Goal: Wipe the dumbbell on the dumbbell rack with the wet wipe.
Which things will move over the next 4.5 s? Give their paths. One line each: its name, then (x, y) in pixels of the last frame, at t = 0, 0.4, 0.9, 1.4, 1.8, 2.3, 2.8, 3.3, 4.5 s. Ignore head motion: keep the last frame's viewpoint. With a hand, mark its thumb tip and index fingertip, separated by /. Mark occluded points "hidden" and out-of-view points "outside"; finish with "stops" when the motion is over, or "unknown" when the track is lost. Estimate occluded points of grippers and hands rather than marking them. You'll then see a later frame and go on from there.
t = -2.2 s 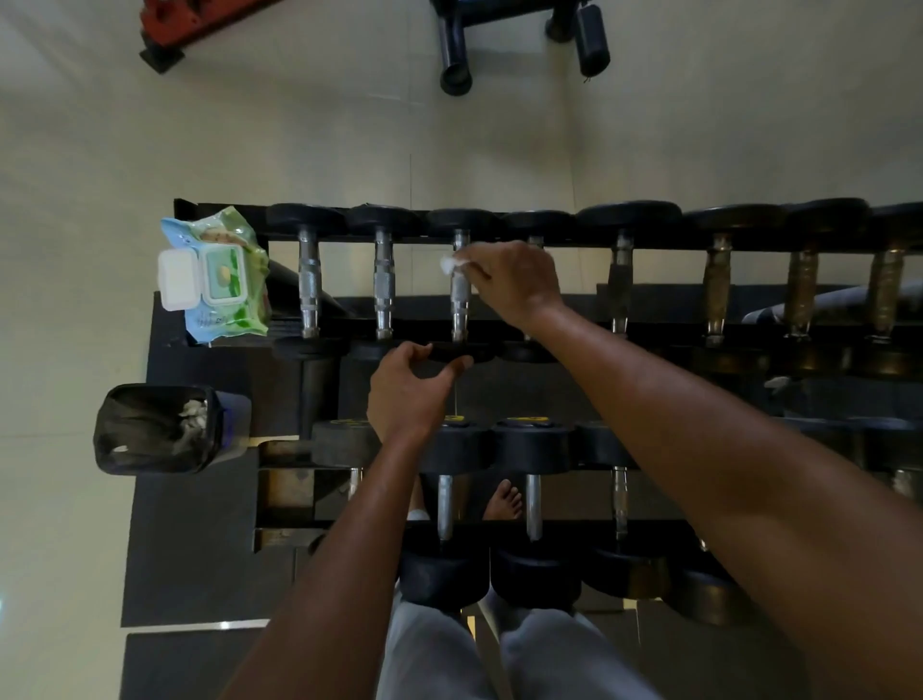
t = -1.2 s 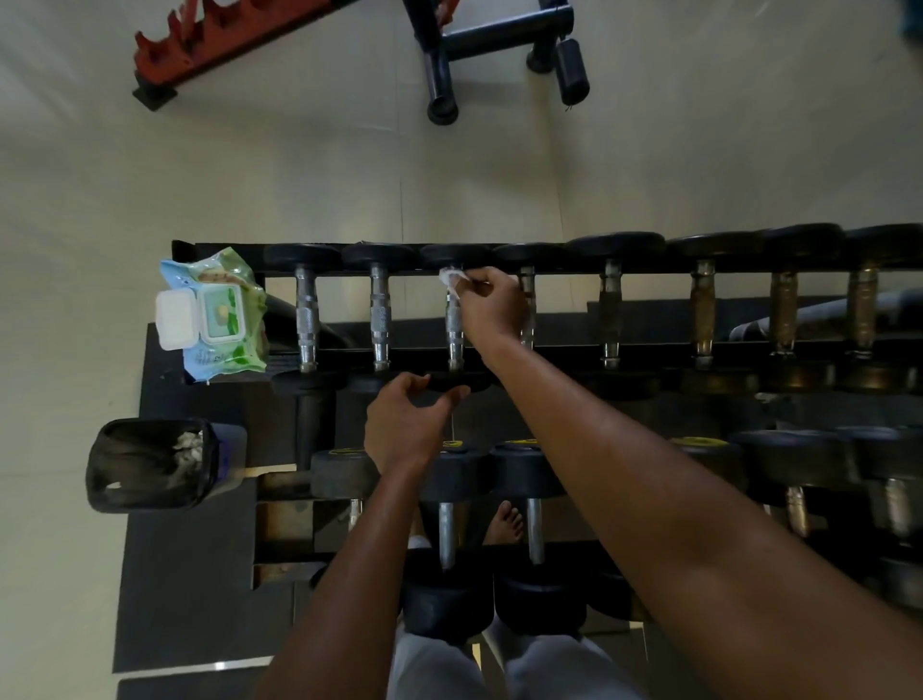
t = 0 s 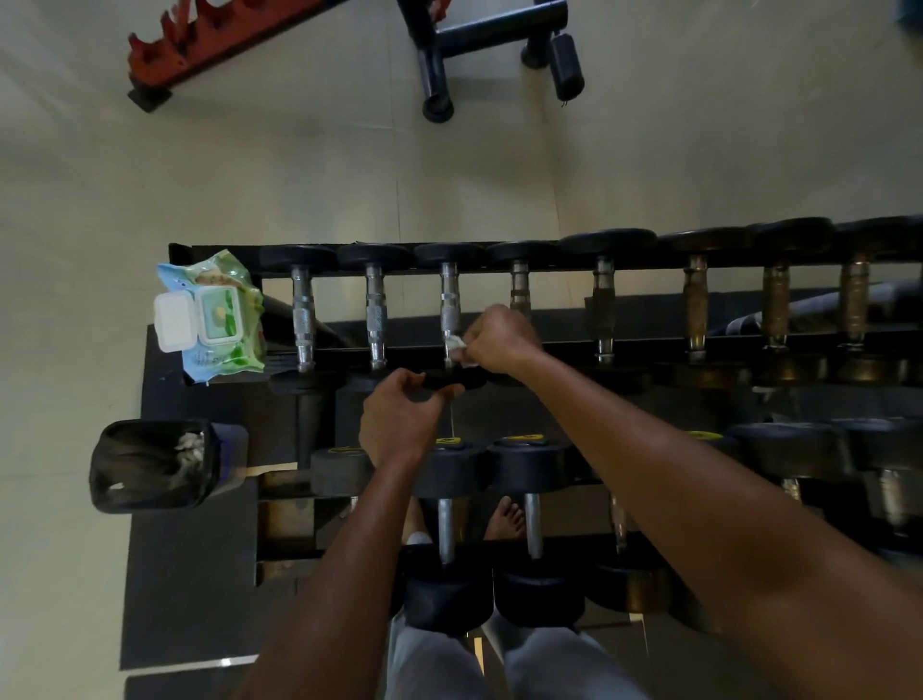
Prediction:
white wet wipe: (454, 346) (425, 286) (431, 362) (447, 280) (449, 273) (452, 276) (453, 356) (462, 333) (425, 324)
left hand: (458, 383)/(429, 377) (458, 382)/(427, 381) (456, 388)/(425, 399) (440, 373)/(457, 386) (431, 371)/(457, 382) (449, 381)/(426, 397) (452, 374)/(424, 377) (453, 373)/(427, 377) (456, 373)/(419, 372)
right hand: (452, 346)/(463, 348) (439, 277)/(432, 278) (432, 353)/(432, 348) (451, 280)/(451, 274) (462, 272)/(463, 266) (462, 280)/(459, 273) (461, 356)/(458, 352) (461, 329)/(467, 329) (421, 309)/(419, 304)

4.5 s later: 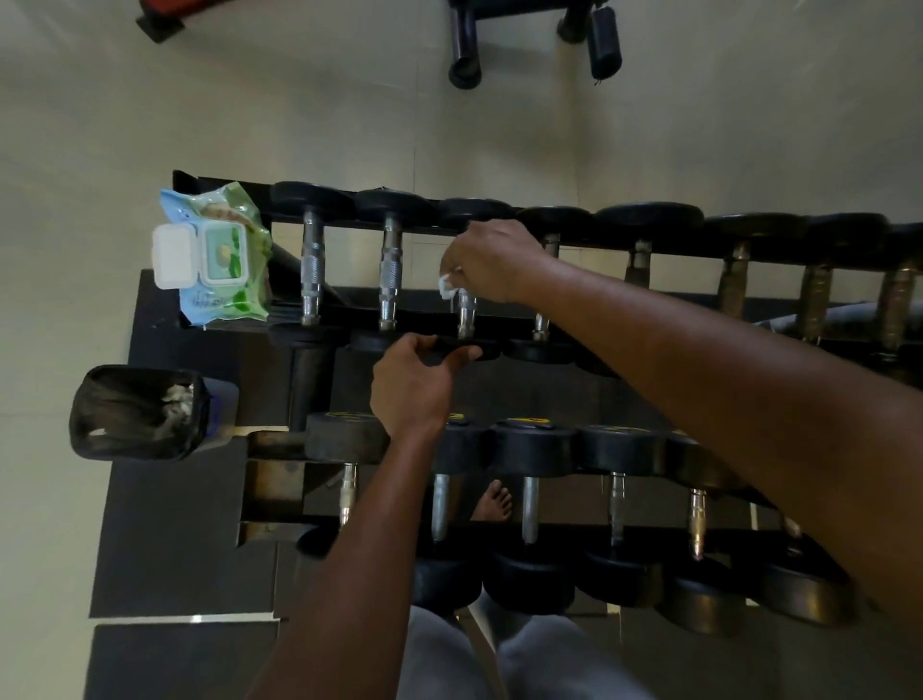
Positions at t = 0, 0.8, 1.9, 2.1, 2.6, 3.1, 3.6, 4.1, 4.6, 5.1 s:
white wet wipe: (447, 286) (449, 327) (552, 322) (540, 325) (547, 331) (553, 327) (548, 324) (548, 240) (530, 246) (556, 251)
left hand: (477, 340)/(436, 336) (480, 344)/(441, 341) (571, 352)/(524, 338) stops
right hand: (445, 268)/(442, 264) (446, 321)/(455, 321) (564, 318)/(554, 316) (549, 325)/(549, 326) (553, 326)/(555, 331) (560, 327)/(564, 332) (558, 327)/(554, 318) (569, 233)/(563, 247) (535, 242)/(542, 256) (565, 248)/(561, 250)

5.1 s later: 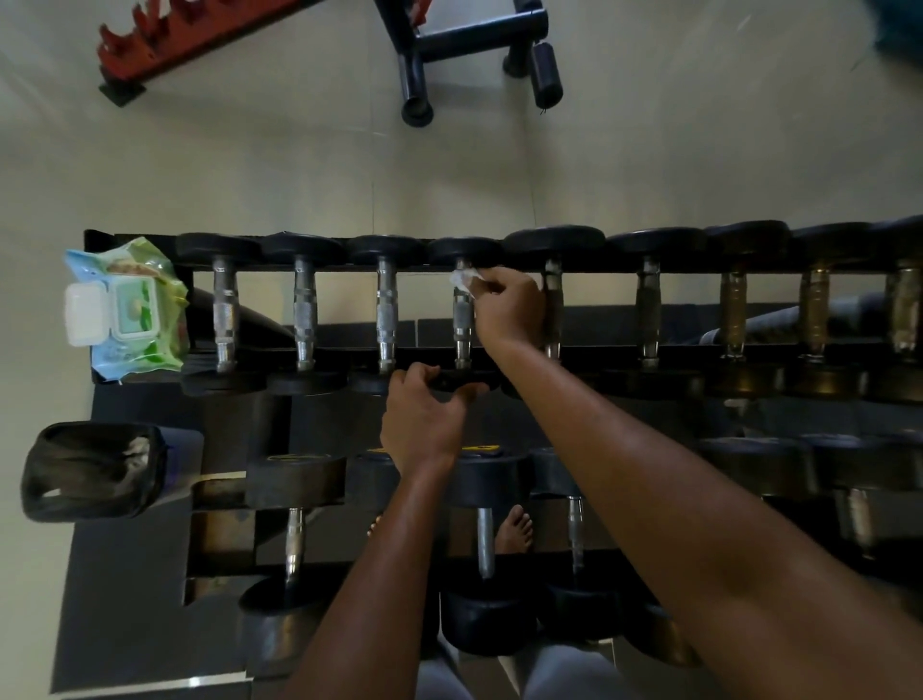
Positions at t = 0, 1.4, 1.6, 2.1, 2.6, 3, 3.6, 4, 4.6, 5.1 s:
white wet wipe: (464, 280) (474, 340) (474, 343) (433, 280) (431, 293) (435, 331) (441, 330) (477, 284) (457, 268) (449, 291)
left hand: (484, 380)/(439, 372) (481, 381)/(439, 374) (482, 381)/(439, 374) (482, 379)/(437, 374) (473, 380)/(426, 378) (478, 379)/(431, 379) (486, 392)/(444, 390) (436, 381)/(466, 388) (449, 384)/(481, 418) (470, 378)/(436, 380)
right hand: (472, 276)/(470, 278) (467, 336)/(476, 336) (462, 358)/(481, 357) (454, 277)/(465, 296) (465, 277)/(471, 290) (454, 312)/(460, 321) (452, 325)/(457, 332) (488, 280)/(485, 288) (471, 273)/(467, 274) (459, 294)/(462, 290)

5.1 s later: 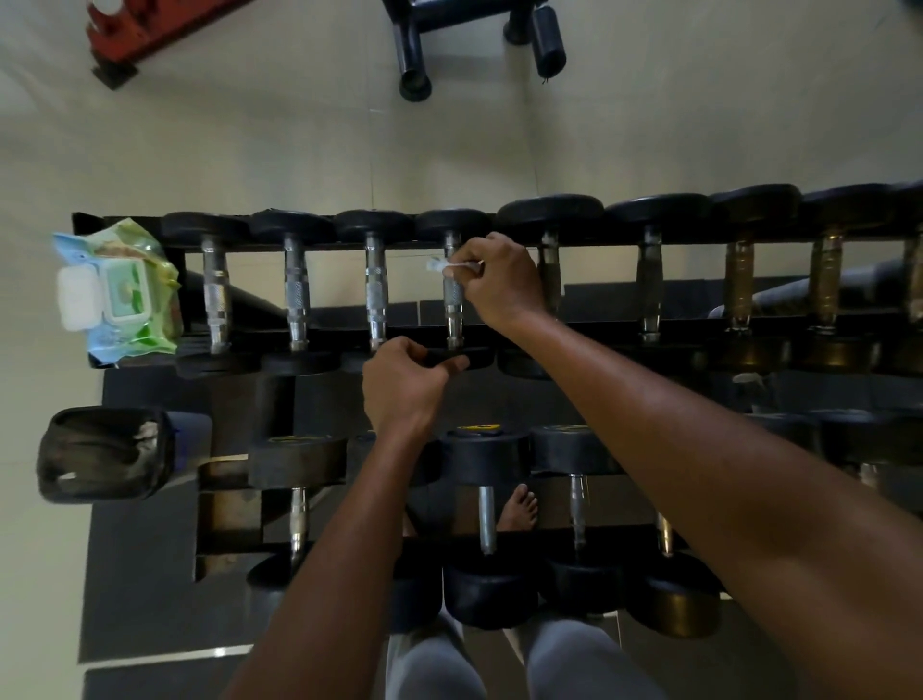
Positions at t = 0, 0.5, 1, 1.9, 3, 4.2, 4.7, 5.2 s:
white wet wipe: (441, 266) (447, 323) (472, 315) (463, 244) (439, 315) (557, 307) (572, 305) (547, 330)
left hand: (464, 354)/(429, 357) (465, 355)/(429, 352) (462, 356)/(428, 352) (462, 356)/(429, 353) (462, 356)/(421, 356) (530, 366)/(503, 359) (548, 361)/(515, 351) (562, 363)/(520, 349)
right hand: (452, 269)/(455, 264) (461, 336)/(463, 327) (470, 313)/(473, 324) (462, 243)/(465, 240) (441, 298)/(428, 298) (554, 283)/(557, 291) (571, 307)/(561, 293) (556, 322)/(554, 319)

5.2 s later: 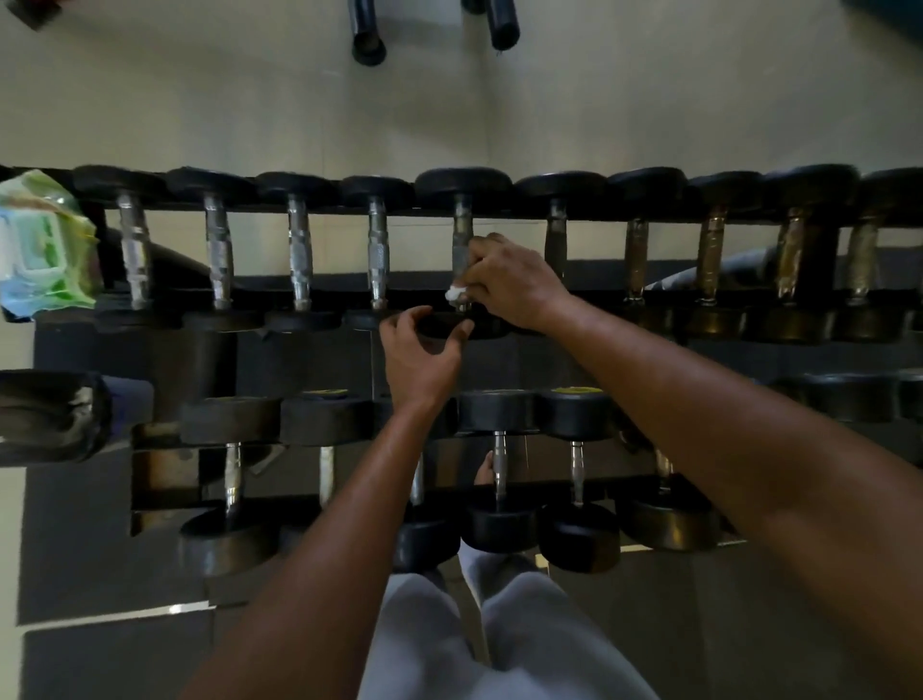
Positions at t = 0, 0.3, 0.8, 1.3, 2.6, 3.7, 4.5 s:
white wet wipe: (457, 294) (441, 300) (461, 300) (480, 297) (442, 219) (481, 217) (477, 290)
right hand: (464, 287)/(465, 285) (437, 301)/(454, 296) (473, 299)/(470, 296) (487, 293)/(491, 301) (445, 210)/(450, 226) (474, 221)/(474, 224) (473, 282)/(481, 289)

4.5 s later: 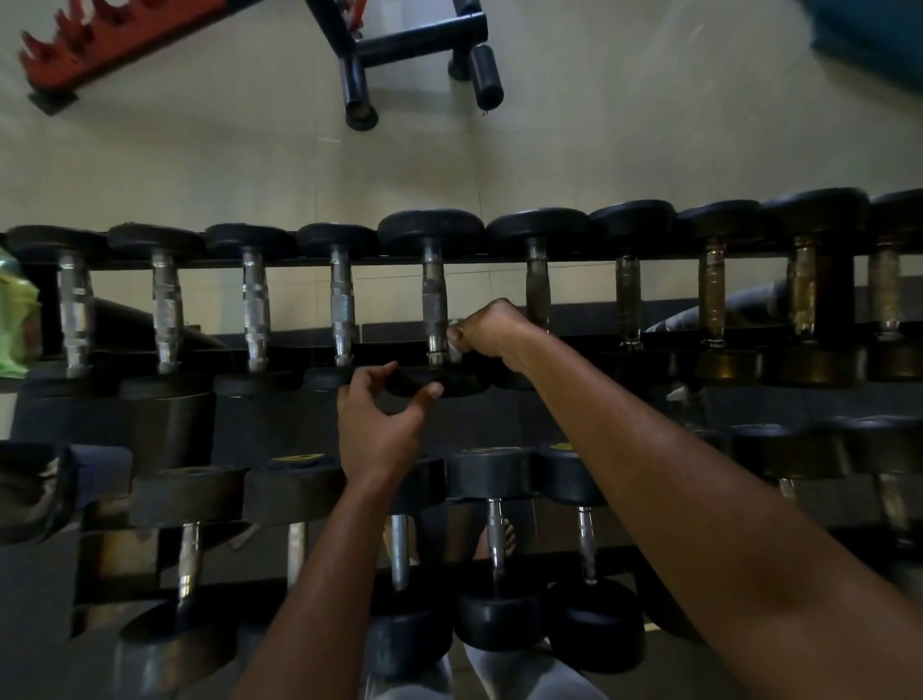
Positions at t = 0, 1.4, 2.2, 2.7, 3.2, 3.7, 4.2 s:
white wet wipe: (454, 339) (419, 337) (439, 273) (442, 252) (431, 258) (429, 293) (443, 346)
left hand: (434, 385)/(395, 365) (438, 381)/(391, 373) (456, 391)/(409, 384) (411, 383)/(426, 391) (449, 368)/(400, 375) (439, 376)/(401, 373) (437, 374)/(397, 373)
right hand: (449, 331)/(458, 338) (419, 335)/(412, 328) (450, 269)/(447, 264) (457, 252)/(457, 248) (438, 256)/(439, 250) (433, 294)/(437, 288) (445, 345)/(453, 347)

